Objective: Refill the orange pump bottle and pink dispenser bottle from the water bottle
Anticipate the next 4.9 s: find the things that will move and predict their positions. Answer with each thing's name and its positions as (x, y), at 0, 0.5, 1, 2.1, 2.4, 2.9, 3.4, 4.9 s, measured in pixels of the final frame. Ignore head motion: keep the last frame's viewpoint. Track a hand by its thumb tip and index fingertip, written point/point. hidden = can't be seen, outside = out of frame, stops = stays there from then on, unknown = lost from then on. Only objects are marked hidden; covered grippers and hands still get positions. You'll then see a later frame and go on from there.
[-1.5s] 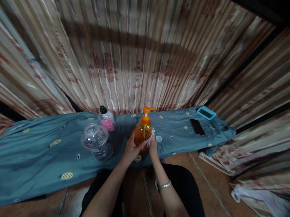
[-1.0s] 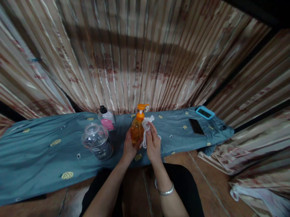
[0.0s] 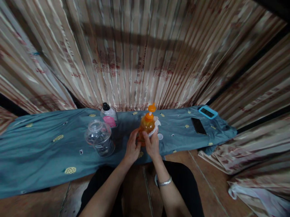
orange pump bottle: (147, 125) (146, 125) (144, 125) (142, 123) (137, 121) (134, 120) (136, 120) (163, 110)
white paper tissue: (156, 125) (149, 139) (156, 130) hidden hidden (139, 149) (140, 146) (141, 142)
left hand: (139, 140)/(140, 130) (142, 128)/(138, 121) (145, 132)/(137, 122) (149, 134)/(135, 121) (146, 131)/(131, 120) (144, 129)/(129, 119) (145, 129)/(130, 120) (150, 131)/(137, 118)
right hand: (143, 132)/(150, 123) (140, 140)/(144, 132) (146, 138)/(149, 130) (146, 127)/(142, 127) (143, 128)/(139, 129) (140, 137)/(137, 139) (137, 140)/(142, 126) (161, 115)/(162, 114)

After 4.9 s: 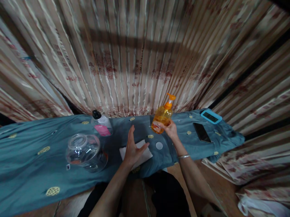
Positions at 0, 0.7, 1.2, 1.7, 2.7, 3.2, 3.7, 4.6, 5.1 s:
white paper tissue: (138, 154) (138, 154) (138, 154) (138, 154) (135, 158) (136, 155) (145, 157) stops
clear bottle with pink label: (102, 125) (102, 125) (102, 125) (102, 125) (102, 125) (102, 125) (102, 125) (135, 137) (141, 143)
black bottle cap: (96, 114) (96, 114) (96, 114) (96, 114) (96, 114) (96, 114) (96, 114) (137, 125) (146, 132)
left hand: (148, 142)/(134, 126) (145, 142)/(133, 128) (143, 142)/(131, 128) (141, 143)/(131, 129) (130, 143)/(122, 136) (129, 143)/(122, 134) (125, 142)/(116, 133) (144, 146)/(127, 129) (148, 150)/(136, 133)

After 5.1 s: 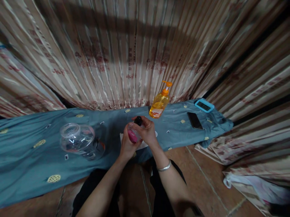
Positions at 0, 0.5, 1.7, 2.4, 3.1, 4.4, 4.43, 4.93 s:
black bottle cap: (138, 121) (137, 121) (139, 120) (140, 120) (140, 120) (143, 119) (143, 119) (148, 124)
right hand: (130, 123)/(133, 119) (131, 124)/(132, 120) (136, 123)/(140, 119) (136, 125)/(140, 116) (138, 123)/(139, 116) (137, 124)/(141, 116) (138, 124)/(141, 116) (145, 124)/(147, 124)

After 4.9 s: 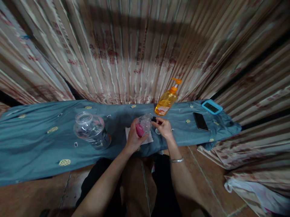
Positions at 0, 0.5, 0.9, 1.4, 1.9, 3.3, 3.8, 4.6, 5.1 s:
black bottle cap: (154, 120) (153, 126) (151, 128) (151, 128) (151, 128) hidden hidden hidden hidden
large silver-label water bottle: (92, 131) (92, 131) (92, 131) (92, 131) (95, 130) (172, 140) (169, 138) (168, 142) (169, 145)
left hand: (148, 135)/(138, 119) (146, 136)/(135, 119) (147, 138)/(134, 121) (125, 152)/(117, 138) (107, 134)/(86, 124) (147, 139)/(124, 113) (145, 134)/(136, 119) stops
right hand: (151, 120)/(153, 120) (148, 126)/(150, 123) (157, 123)/(163, 114) (145, 149)/(149, 137) (123, 163)/(124, 154) (189, 161)/(176, 151) (185, 152)/(175, 146) (183, 156)/(177, 150) (189, 166)/(178, 155)

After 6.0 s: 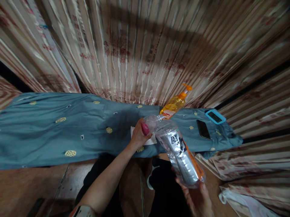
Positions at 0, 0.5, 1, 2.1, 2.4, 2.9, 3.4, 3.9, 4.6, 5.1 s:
large silver-label water bottle: (179, 152) (183, 151) (184, 151) (185, 156) (187, 155) (187, 154) (186, 153) (186, 153) (188, 153) (189, 153)
right hand: (201, 178)/(190, 166) (199, 179)/(195, 160) (202, 180)/(200, 157) (196, 186)/(200, 167) (197, 186)/(202, 166) (201, 185)/(203, 165) (201, 184)/(203, 163) (202, 185)/(202, 163) (201, 182)/(202, 164) (200, 182)/(204, 166)

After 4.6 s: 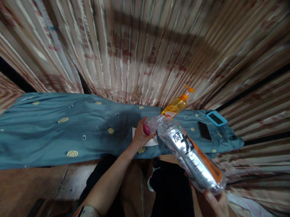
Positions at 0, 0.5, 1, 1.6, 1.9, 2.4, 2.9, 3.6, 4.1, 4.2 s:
right hand: (205, 184)/(204, 166) (204, 184)/(207, 168) (204, 185)/(206, 169) (205, 184)/(206, 168) (206, 185)/(208, 164) (206, 185)/(211, 164) (207, 184)/(210, 164) (206, 183)/(208, 168) (207, 184)/(209, 166) (207, 184)/(209, 165)

